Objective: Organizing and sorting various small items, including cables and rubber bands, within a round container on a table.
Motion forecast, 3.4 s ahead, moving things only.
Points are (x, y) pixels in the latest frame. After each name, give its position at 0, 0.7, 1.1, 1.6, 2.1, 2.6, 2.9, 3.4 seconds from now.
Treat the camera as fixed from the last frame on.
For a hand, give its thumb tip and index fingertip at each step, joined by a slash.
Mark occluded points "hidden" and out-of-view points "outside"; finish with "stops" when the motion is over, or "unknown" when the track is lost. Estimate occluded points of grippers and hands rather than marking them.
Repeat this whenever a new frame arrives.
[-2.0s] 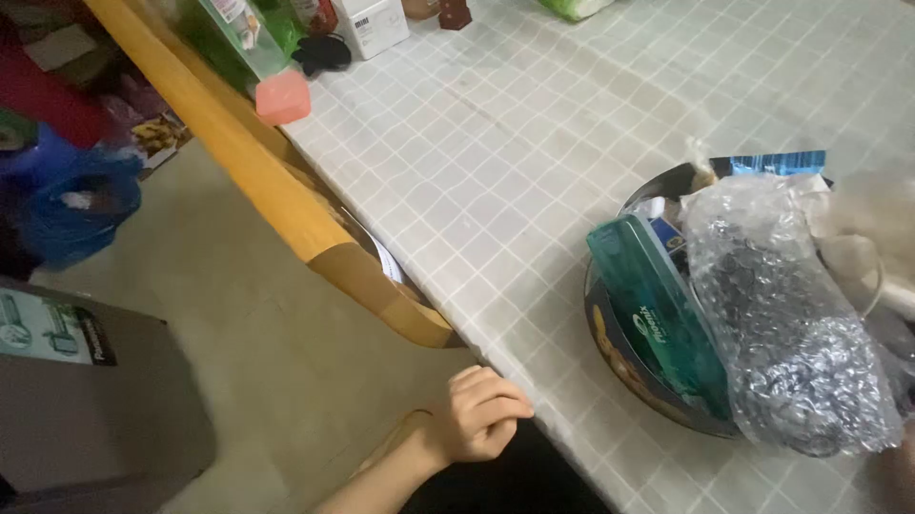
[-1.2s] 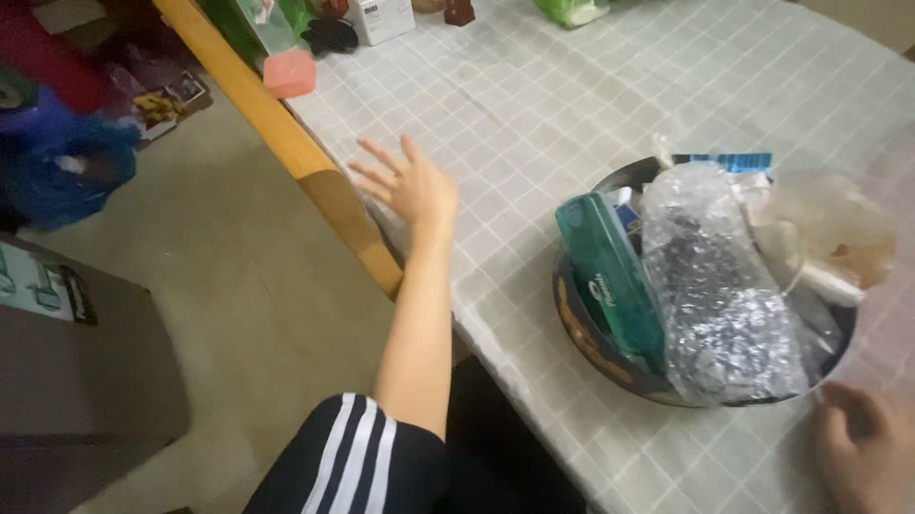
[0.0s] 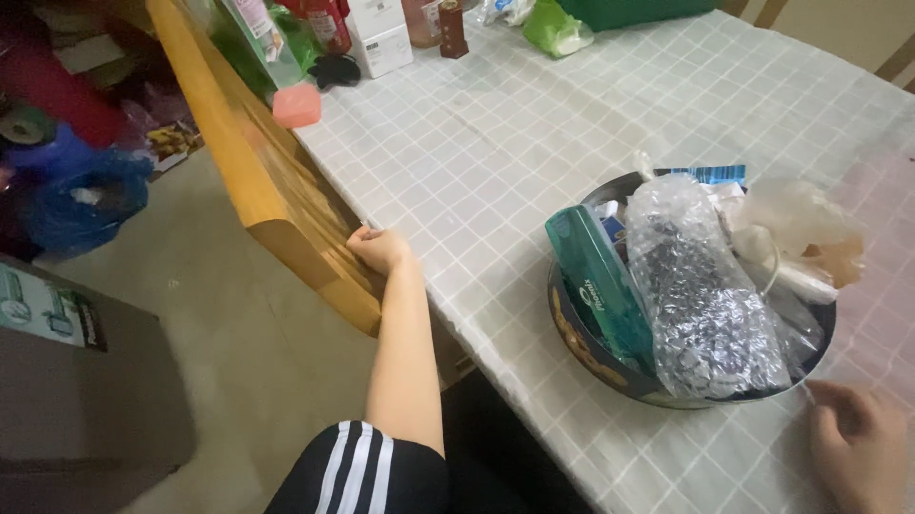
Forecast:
white paper card: (367, 226) (438, 161) (709, 125) (665, 155) (649, 174) (649, 147) (630, 158) (609, 161)
bubble wrap bag with black cables: (698, 290) (698, 290) (698, 290) (698, 290) (698, 290) (713, 234) (723, 209) (671, 169)
left hand: (376, 239)/(369, 231) (432, 174)/(412, 161) (692, 139)/(681, 117) (640, 178)/(638, 156) (641, 182)/(637, 148) (625, 187)/(652, 158) (618, 177)/(637, 169) (625, 177)/(629, 139)
right hand: (824, 408)/(817, 399) (826, 405)/(825, 400) (844, 411)/(844, 392) (837, 403)/(838, 390) (852, 393)/(853, 373) (690, 310)/(764, 230) (761, 259)/(792, 222) (680, 217)/(713, 154)

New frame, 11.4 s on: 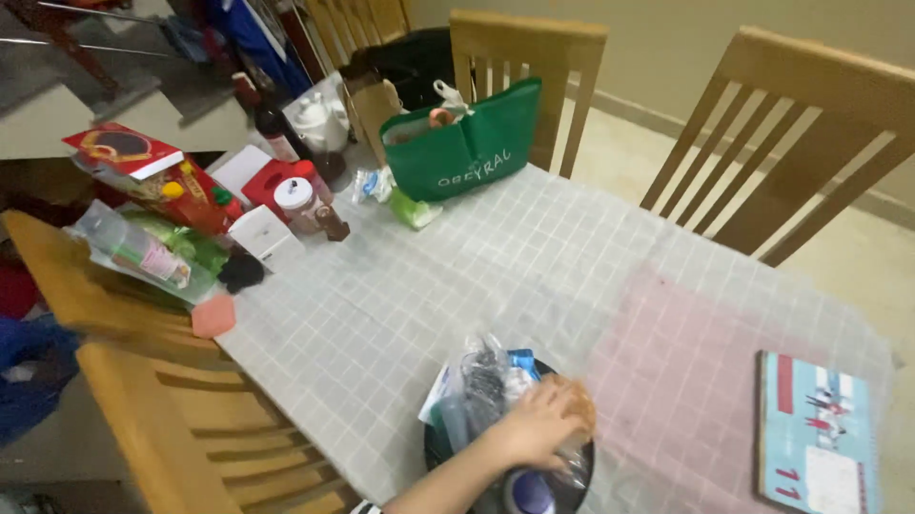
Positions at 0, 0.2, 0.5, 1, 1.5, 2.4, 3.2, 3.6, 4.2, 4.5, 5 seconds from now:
bubble wrap bag with black cables: (483, 385) (483, 385) (477, 314) (497, 334) (510, 333) (498, 318) stops
clear bag of rubber bands: (572, 407) (564, 414) (543, 359) (552, 342) (647, 349) (578, 323) (638, 439) (605, 457) (606, 471) stops
round dark metal tin: (508, 450) (508, 450) (508, 450) (508, 450) (508, 450) (508, 450) (508, 450) (508, 450) (508, 450) (517, 376) (525, 363)
left hand: (568, 478)/(586, 439) (522, 449)/(552, 418) (520, 385)/(542, 369) (506, 337)/(520, 299) (511, 314)/(518, 278) (548, 354)/(560, 331) (545, 426)/(565, 400) (539, 476)/(564, 457) (528, 474)/(535, 466) (526, 460)/(529, 454) (538, 443)/(529, 432)

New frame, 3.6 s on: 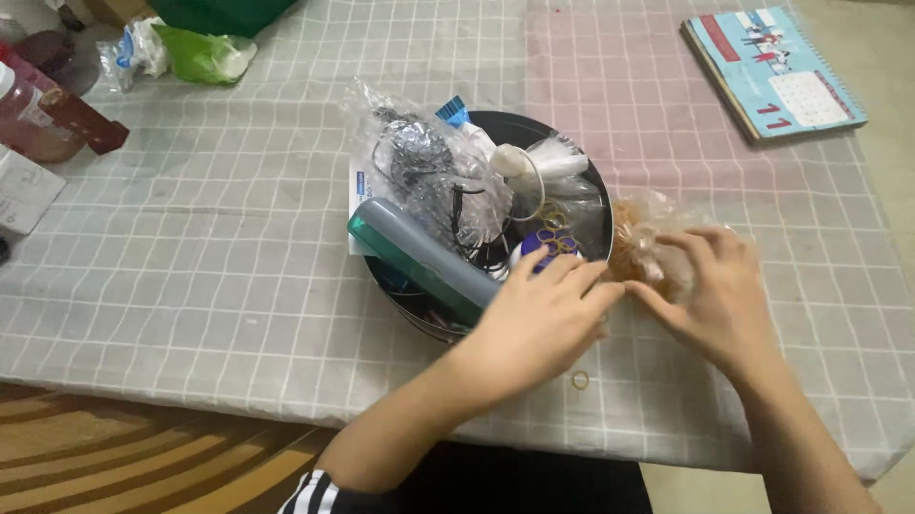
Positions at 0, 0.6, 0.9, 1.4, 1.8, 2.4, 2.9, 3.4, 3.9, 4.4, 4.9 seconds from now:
clear bag of rubber bands: (658, 250) (686, 248) (686, 248) (668, 269) (681, 258) (684, 270) (699, 279) (671, 238) (649, 250) (655, 239) (645, 259)
round dark metal tin: (486, 231) (486, 231) (484, 241) (492, 219) (488, 222) (411, 205) stops
left hand: (592, 326)/(611, 280) (580, 329)/(585, 311) (568, 314)/(567, 302) (568, 286)/(549, 279) (545, 320)/(540, 307) (450, 313)/(443, 300) (570, 318)/(569, 301) (619, 242)/(615, 228) (633, 253)/(625, 247) (629, 270)/(624, 238) (634, 270)/(628, 254)
right hand: (662, 267)/(676, 242) (554, 241)/(555, 219) (600, 227)/(599, 215) (652, 282)/(654, 272) (644, 291)/(645, 275) (658, 300)/(663, 289) (679, 290)/(677, 276) (653, 236)/(652, 226) (635, 273)/(637, 262) (562, 255)/(543, 234) (471, 242)/(455, 231)

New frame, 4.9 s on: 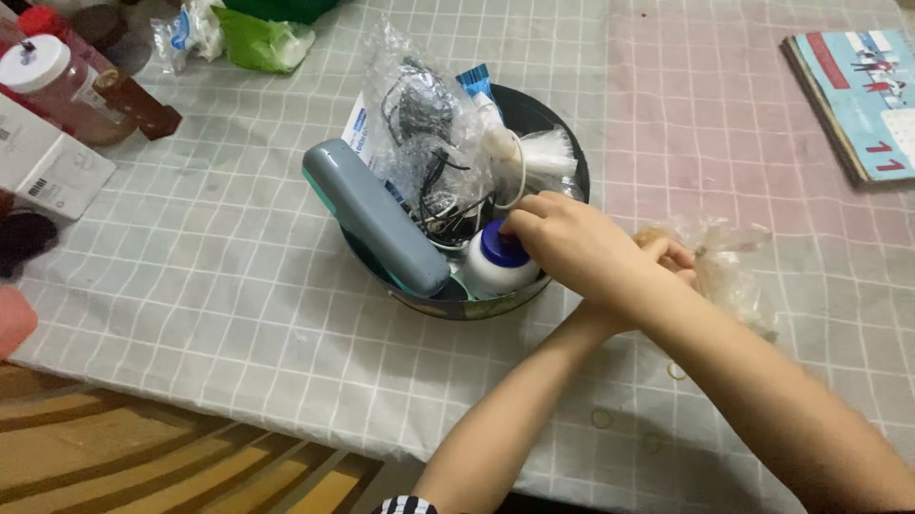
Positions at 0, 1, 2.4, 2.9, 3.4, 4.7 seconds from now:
clear bag of rubber bands: (715, 271) (704, 272) (693, 275) (693, 292) (684, 299) (680, 285)
yellow rubber band: (676, 371) (676, 371) (683, 272) hidden hidden hidden
left hand: (694, 282)/(687, 263) (691, 279)/(665, 269) (651, 256)/(642, 246) (641, 262)/(637, 238) (649, 258)/(638, 242) (659, 266)/(654, 253)
right hand: (524, 239)/(508, 227) (706, 285)/(698, 262) (672, 291)/(676, 275) (661, 460)/(652, 438) (612, 442)/(596, 406) (683, 281)/(678, 267)

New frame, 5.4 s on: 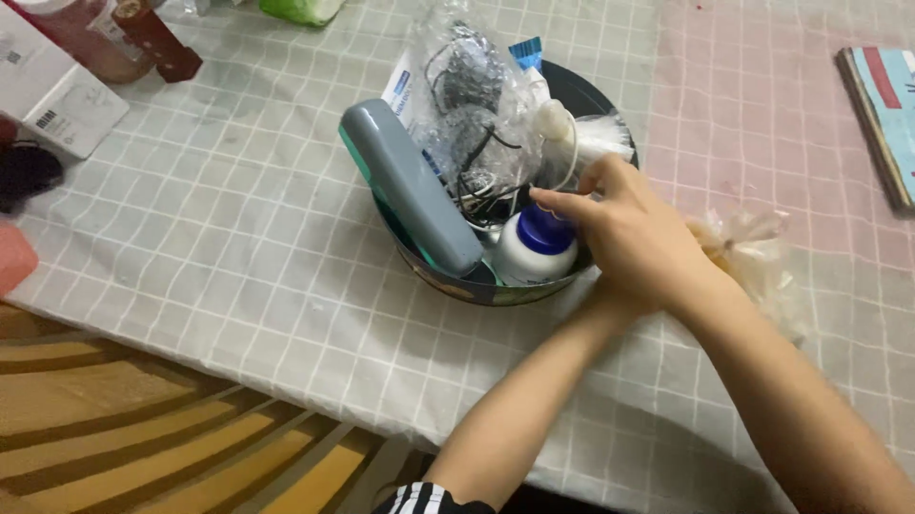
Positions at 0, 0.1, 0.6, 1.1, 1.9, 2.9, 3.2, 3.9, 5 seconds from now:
clear bag of rubber bands: (746, 268) (746, 266) (727, 292) (725, 278) (717, 293) (710, 297) (710, 301) (725, 312) (723, 318)
knotted clear bag of dark items: (589, 143) (589, 143) (589, 143) (589, 143) (589, 143) (615, 96) (604, 91) (486, 154) (549, 142)
small cluster of yellow rubber bands: (548, 208) (544, 209) (709, 225) hidden hidden hidden hidden hidden hidden
left hand: (673, 239)/(662, 203) (695, 265)/(700, 229) (690, 254)/(689, 234) (681, 241)/(680, 234) (707, 274)/(715, 240) (710, 272)/(718, 248) (716, 282)/(713, 249) (708, 272)/(692, 237) (695, 271)/(706, 241)
right hand: (582, 226)/(546, 203) (569, 222)/(544, 203) (719, 240)/(712, 220) (741, 256)/(730, 240) (675, 240)/(674, 214) (647, 99)/(655, 70) (624, 97)/(640, 66) (489, 144)/(488, 79) (576, 151)/(571, 139)

